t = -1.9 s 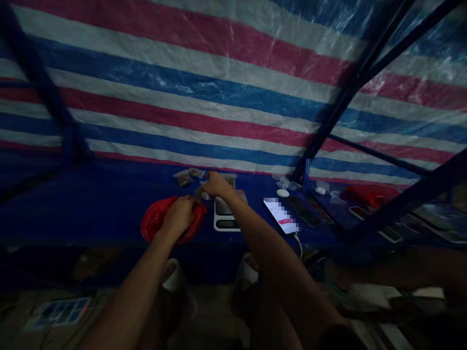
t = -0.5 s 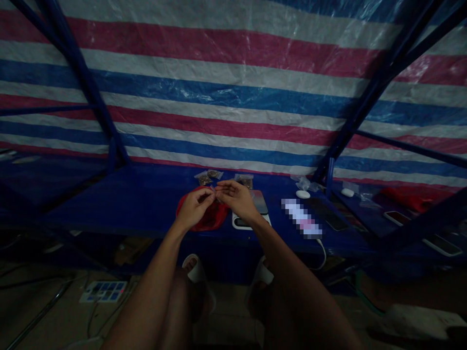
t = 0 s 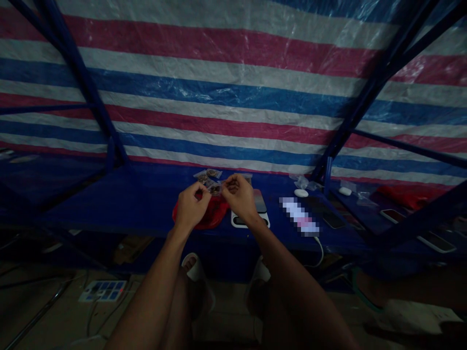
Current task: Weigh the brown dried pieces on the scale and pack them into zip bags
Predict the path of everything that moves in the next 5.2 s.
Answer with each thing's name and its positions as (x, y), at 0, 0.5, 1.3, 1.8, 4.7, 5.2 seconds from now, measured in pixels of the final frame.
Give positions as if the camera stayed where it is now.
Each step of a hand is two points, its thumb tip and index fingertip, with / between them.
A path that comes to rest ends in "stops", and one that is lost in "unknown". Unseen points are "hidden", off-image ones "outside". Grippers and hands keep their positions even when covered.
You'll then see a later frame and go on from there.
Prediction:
small clear zip bag: (215, 190) (207, 194) (206, 198) (205, 200) (217, 178) (212, 181)
left hand: (207, 191)/(207, 197) (209, 199)/(210, 187) (202, 207)/(205, 199) (198, 208)/(201, 201) (223, 184)/(220, 178) (225, 186)/(220, 186)
right hand: (221, 187)/(224, 184) (214, 190)/(215, 186) (219, 213)/(221, 214) (223, 210)/(218, 211) (208, 231)/(208, 206) (211, 206)/(213, 207)

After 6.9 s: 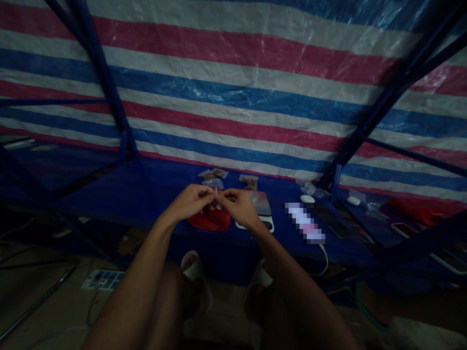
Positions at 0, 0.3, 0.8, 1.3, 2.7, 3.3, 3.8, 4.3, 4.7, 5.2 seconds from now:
right hand: (215, 195)/(217, 202) (215, 197)/(215, 202) (214, 198)/(215, 206) (212, 197)/(215, 202) (214, 196)/(218, 198) (217, 197)/(217, 202) (215, 196)/(216, 203) (217, 199)/(218, 201) (223, 199)/(223, 200) (223, 201)/(225, 204)

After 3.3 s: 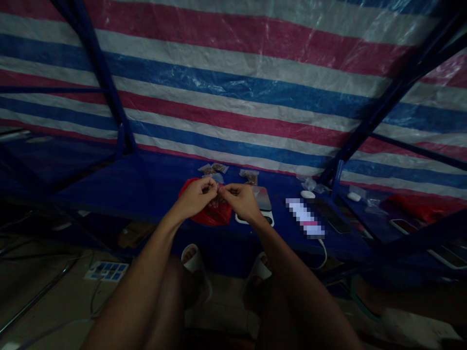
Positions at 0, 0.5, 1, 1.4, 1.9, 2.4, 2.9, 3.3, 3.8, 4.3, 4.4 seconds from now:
small clear zip bag: (217, 196) (216, 197) (218, 196) (218, 193) (221, 193) (216, 190) (206, 193) stops
left hand: (223, 190)/(216, 193) (223, 187)/(215, 189) (220, 195)/(215, 192) (214, 191)/(211, 200) (218, 194)/(212, 200) (226, 199)/(223, 183) (215, 197)/(205, 199) (211, 201)/(203, 200) (207, 203)/(206, 190) (202, 200)/(210, 187) (207, 199)/(210, 189)
right hand: (217, 191)/(217, 196) (216, 191)/(216, 197) (218, 193)/(218, 196) (223, 193)/(223, 194) (224, 195)/(226, 199) (223, 189)/(223, 192) (220, 208)/(219, 198) (235, 190)/(232, 173) (234, 191)/(226, 184) stops

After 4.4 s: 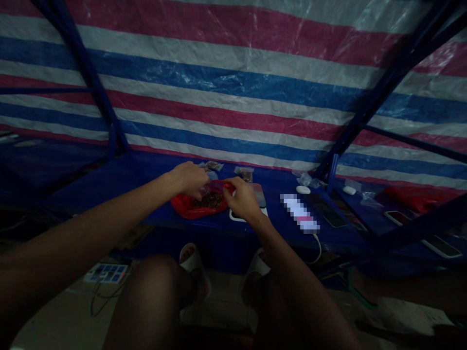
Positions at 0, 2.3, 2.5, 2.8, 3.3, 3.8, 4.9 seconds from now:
small clear zip bag: (201, 191) (222, 177) stops
small clear zip bag: (247, 176) (247, 176) (247, 176) (247, 176) (247, 176) (247, 176) (207, 192)

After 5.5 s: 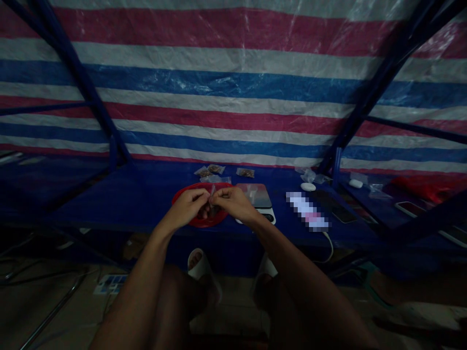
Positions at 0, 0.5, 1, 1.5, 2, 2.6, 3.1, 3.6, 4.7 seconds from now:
red plastic-lined bowl of dried pieces: (204, 207) (204, 207) (204, 207) (204, 207) (204, 205) (203, 206) (203, 206) (203, 205) (219, 200)
small clear zip bag: (211, 201) (213, 202) (214, 197) (212, 190) (203, 193) (203, 193) (202, 192) (213, 178) hidden
left hand: (215, 195)/(210, 207) (215, 197)/(211, 207) (209, 194)/(206, 200) (220, 192)/(217, 181) (206, 200)/(205, 189) (198, 203)/(207, 192) (199, 199)/(202, 191) (215, 188)/(218, 176) (244, 165)/(233, 171)
right hand: (207, 201)/(211, 206) (213, 201)/(216, 208) (221, 192)/(223, 201) (218, 187)/(223, 196) (223, 187)/(224, 196) (218, 194)/(218, 199) (218, 194)/(217, 199) (216, 200)/(215, 204) (208, 218)/(209, 220)

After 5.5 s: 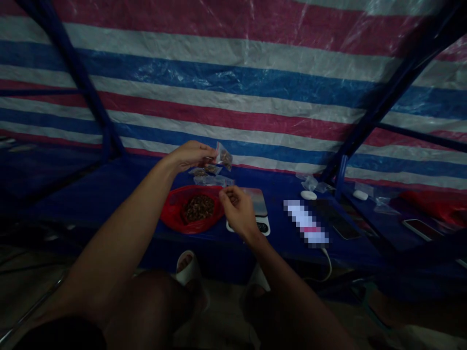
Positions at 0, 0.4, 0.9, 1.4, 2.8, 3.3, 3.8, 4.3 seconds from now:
small clear zip bag: (223, 157) (201, 201) (199, 205) (197, 202) (191, 196) (185, 194) (189, 195) (210, 167)
left hand: (219, 155)/(218, 160) (208, 200)/(206, 201) (201, 201)/(198, 205) (188, 195)/(185, 197) (189, 204)/(194, 196) (183, 198)/(191, 194) (182, 200)/(190, 195) (214, 176)/(217, 165)
right hand: (220, 193)/(218, 196) (200, 195)/(206, 201) (200, 198)/(202, 204) (206, 197)/(209, 201) (213, 197)/(210, 201) (211, 198)/(209, 202) (210, 199)/(208, 203) (203, 210)/(202, 213)

